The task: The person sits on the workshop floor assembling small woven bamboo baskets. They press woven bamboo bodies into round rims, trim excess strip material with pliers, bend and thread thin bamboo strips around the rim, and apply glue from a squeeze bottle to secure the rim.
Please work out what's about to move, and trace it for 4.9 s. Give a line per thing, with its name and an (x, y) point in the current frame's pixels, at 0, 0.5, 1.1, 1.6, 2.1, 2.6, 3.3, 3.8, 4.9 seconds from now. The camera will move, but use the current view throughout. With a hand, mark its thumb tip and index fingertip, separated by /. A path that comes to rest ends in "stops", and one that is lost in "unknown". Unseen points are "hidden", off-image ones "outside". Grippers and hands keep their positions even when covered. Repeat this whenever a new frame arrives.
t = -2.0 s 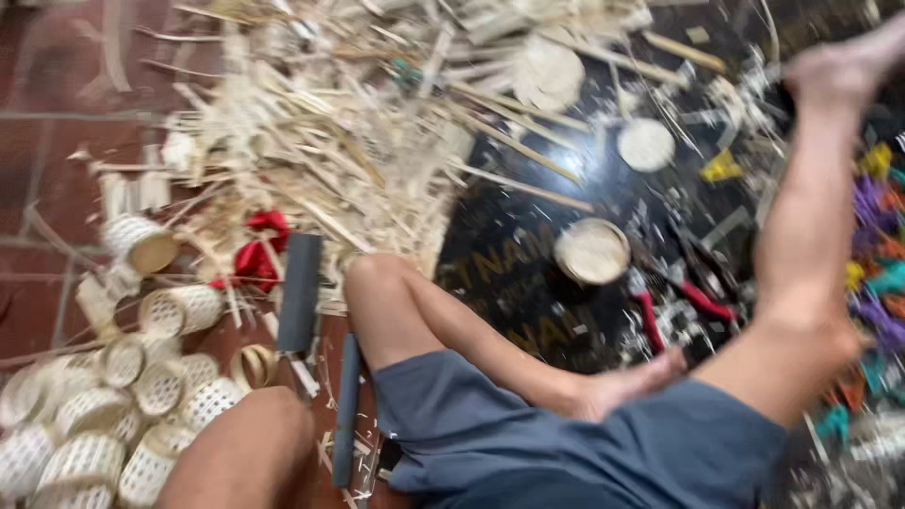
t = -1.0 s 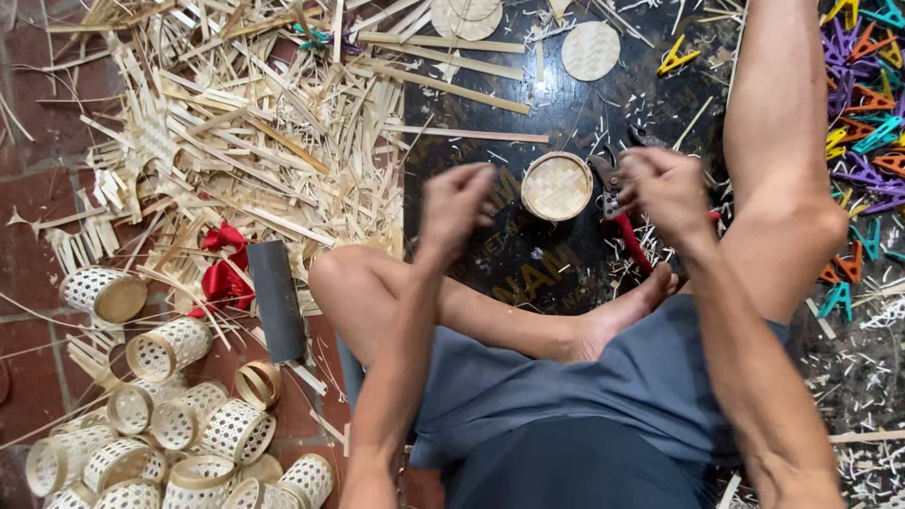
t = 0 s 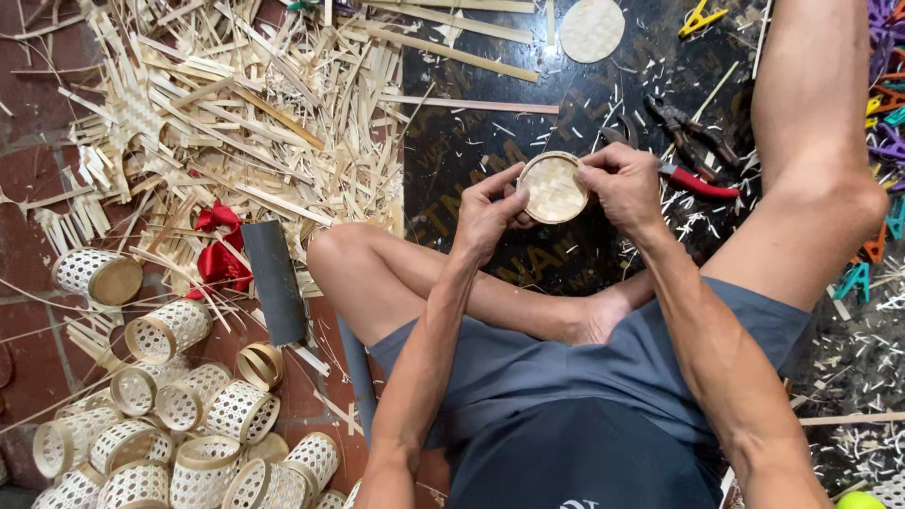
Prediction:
small woven bamboo basket: (553, 188) (543, 204) (542, 219) (545, 197) (560, 199) (555, 184) (570, 186) (566, 183) (590, 187)
left hand: (524, 193)/(523, 168) (533, 243)/(527, 228) (535, 259)/(532, 253) (532, 234)/(528, 225) (552, 236)/(550, 234) (539, 223)/(536, 209) (559, 229)/(560, 226) (539, 218)/(536, 205) (577, 207)/(569, 173)
right hand: (582, 171)/(580, 167) (575, 232)/(579, 215) (564, 254)/(566, 244) (576, 235)/(584, 215) (579, 237)/(583, 232) (586, 225)/(596, 204) (590, 229)/(588, 220) (596, 221)/(607, 207) (623, 178)/(625, 170)

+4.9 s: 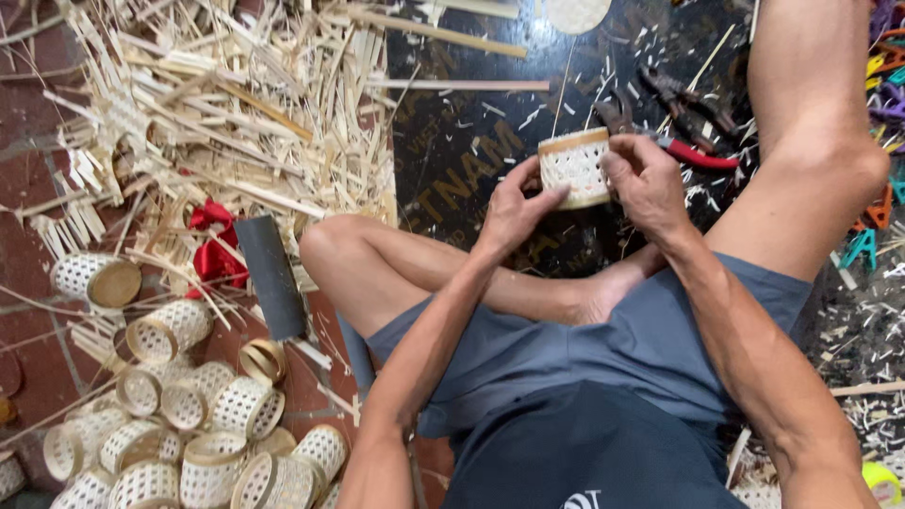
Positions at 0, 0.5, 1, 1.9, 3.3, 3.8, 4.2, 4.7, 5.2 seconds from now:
small woven bamboo basket: (575, 168) (545, 198) (544, 209) (545, 199) (572, 252) stops
wide gray plastic pipe: (271, 279) (271, 279) (271, 279) (252, 260) (580, 286) (568, 282) (568, 273) (574, 265) (721, 310)
left hand: (563, 189)/(554, 156) (514, 205)/(514, 200) (519, 226)/(512, 211) (286, 272)/(240, 266) (539, 249)/(550, 239) (539, 245)/(547, 236) (538, 242)/(546, 234) (540, 239)/(549, 229) (554, 221)/(562, 208)
right hand: (607, 158)/(609, 150) (575, 192)/(581, 194) (575, 210)/(580, 199) (646, 162)/(643, 157) (590, 338)/(605, 285) (563, 318)/(582, 267) (551, 293)/(582, 247) (559, 281)/(585, 235) (745, 359)/(814, 294)

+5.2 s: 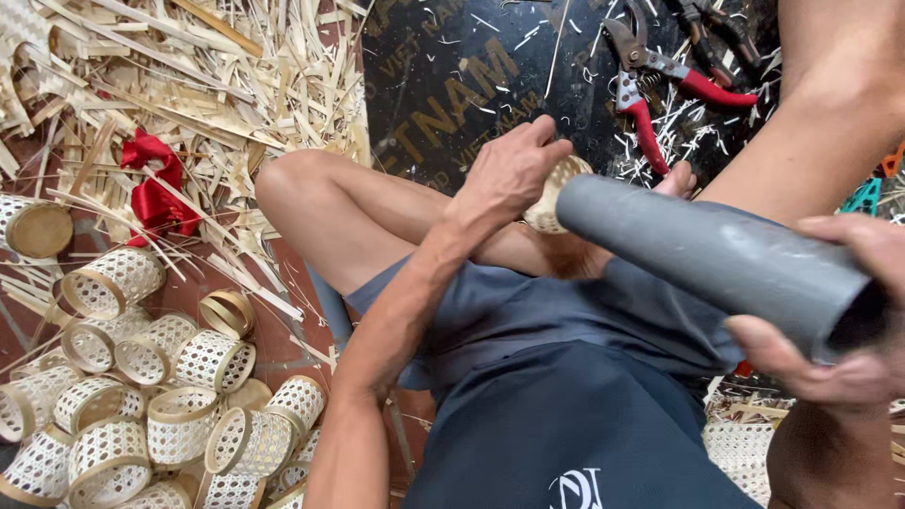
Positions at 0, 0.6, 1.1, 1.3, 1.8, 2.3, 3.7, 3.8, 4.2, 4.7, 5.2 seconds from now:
wide gray plastic pipe: (724, 264) (584, 238) (576, 236) (578, 236) (579, 243) (577, 241) (597, 239) (580, 239) (585, 239) (582, 245) (598, 259)
left hand: (547, 163)/(557, 148) (533, 189)/(540, 171) (534, 197)/(537, 181) (536, 188)/(542, 169) (538, 180)/(550, 165) (539, 168)/(547, 155) (542, 199)/(540, 174) (539, 185)/(549, 165) (546, 178)/(556, 164) (536, 185)/(543, 163) (550, 180)/(567, 166)
right hand: (740, 313)/(823, 248) (549, 272)/(570, 206) (559, 261)/(583, 202) (557, 263)/(586, 206) (555, 273)/(571, 212) (549, 260)/(564, 203) (573, 266)/(601, 208) (559, 269)/(587, 216) (554, 273)/(572, 214) (559, 274)/(574, 218) (569, 283)/(591, 229)

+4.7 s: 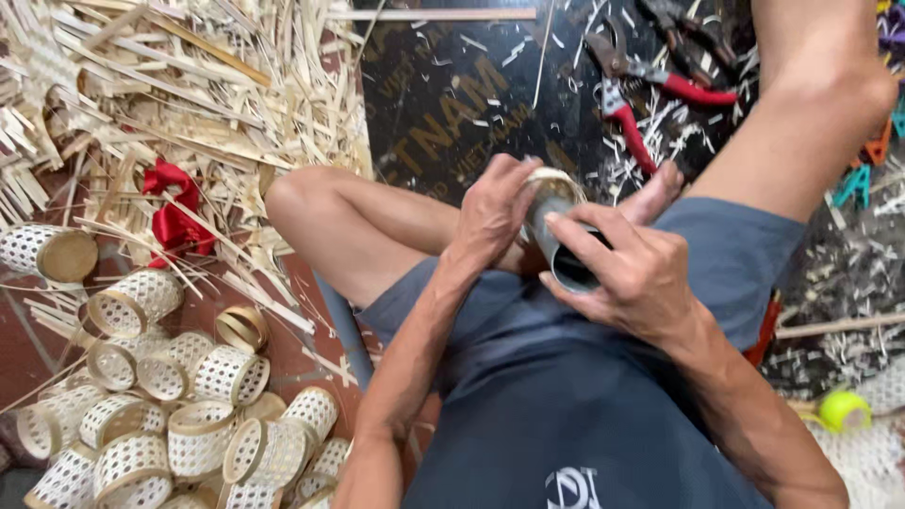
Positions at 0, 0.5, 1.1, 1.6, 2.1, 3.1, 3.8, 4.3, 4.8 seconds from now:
small woven bamboo basket: (553, 198) (564, 202) (566, 202) (574, 207) (574, 203) (585, 191) (501, 171) (483, 182) (493, 176)
wide gray plastic pipe: (568, 245) (585, 256) (586, 240) (760, 265) (627, 238) (796, 97) outside outside outside
left hand: (528, 193)/(533, 171) (541, 188)/(557, 174) (546, 187)/(563, 165) (554, 185)/(564, 168) (543, 199)/(550, 187) (573, 241)/(581, 214) (443, 200)/(471, 168) (424, 206)/(448, 177) (453, 201)/(466, 174)
right hand: (550, 274)/(559, 219) (559, 281)/(574, 228) (564, 270)/(572, 212) (749, 324)/(830, 260) (615, 282)/(673, 219) (839, 234)/outside (718, 5)/outside outside (559, 201)/(558, 90)

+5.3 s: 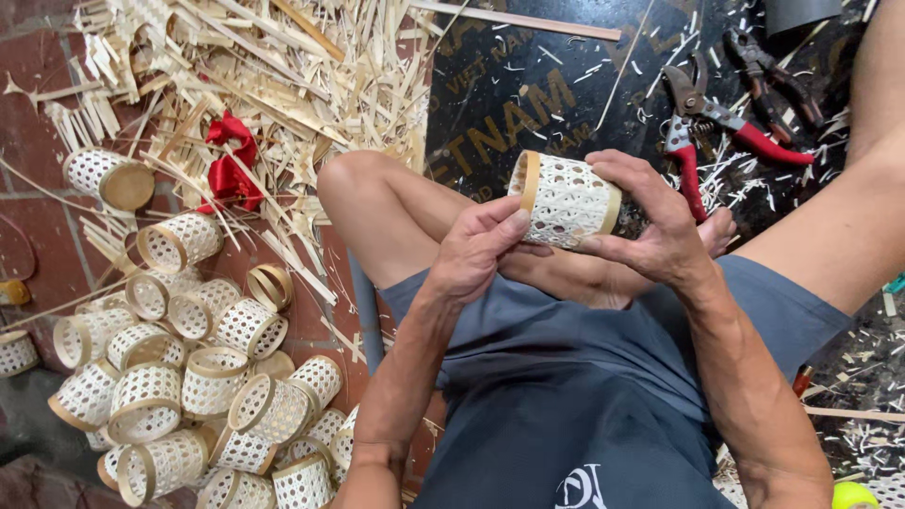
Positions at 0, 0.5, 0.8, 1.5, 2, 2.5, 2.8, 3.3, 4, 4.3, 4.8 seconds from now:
small woven bamboo basket: (566, 201) (561, 196) (576, 272) (568, 251) (568, 190) (574, 190) (572, 197) (576, 198) (579, 204) stops
left hand: (523, 216)/(552, 201) (534, 212)/(549, 191) (551, 246)/(569, 247) (546, 284)/(567, 261) (561, 248)/(566, 224) (549, 218)/(533, 171) (559, 161)/(555, 160) (562, 169)/(569, 163) (562, 180)/(554, 157) (554, 219)/(544, 207) (552, 220)/(544, 209)
right hand: (581, 243)/(595, 169) (598, 223)/(608, 164) (615, 247)/(587, 198) (652, 238)/(644, 199) (640, 175)/(632, 168) (609, 181)/(618, 156) (600, 174)/(594, 149) (590, 164)/(602, 172) (619, 165)/(621, 153) (616, 212)/(625, 200) (624, 203)/(631, 193)

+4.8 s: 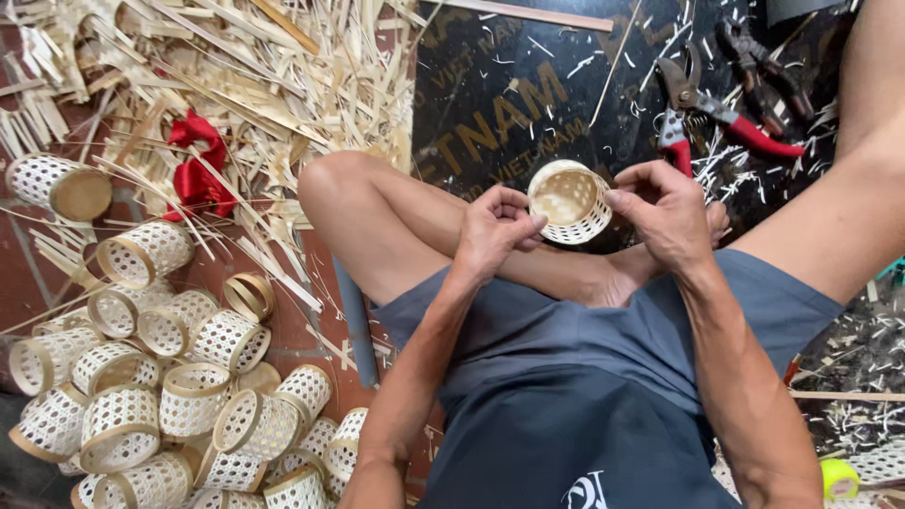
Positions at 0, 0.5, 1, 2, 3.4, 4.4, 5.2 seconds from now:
small woven bamboo basket: (570, 202) (569, 178) stops
narrow gray plastic pipe: (356, 324) (356, 324) (356, 324) (516, 155) (652, 171) (700, 212) (659, 314)
flat yellowish bamboo strip: hidden outside outside (832, 63) (747, 300) (756, 237) (682, 328)
left hand: (540, 215)/(531, 204) (495, 180)/(480, 162) (432, 238)/(434, 231) (507, 168)/(507, 126) (611, 193)/(621, 144) (693, 229)/(736, 160) (612, 279)/(652, 289)
right hand: (610, 196)/(617, 185) (652, 161)/(650, 159) outside (667, 103)/(648, 113) (716, 311)/(735, 271) (815, 236)/(788, 241) (670, 321)/(678, 257)

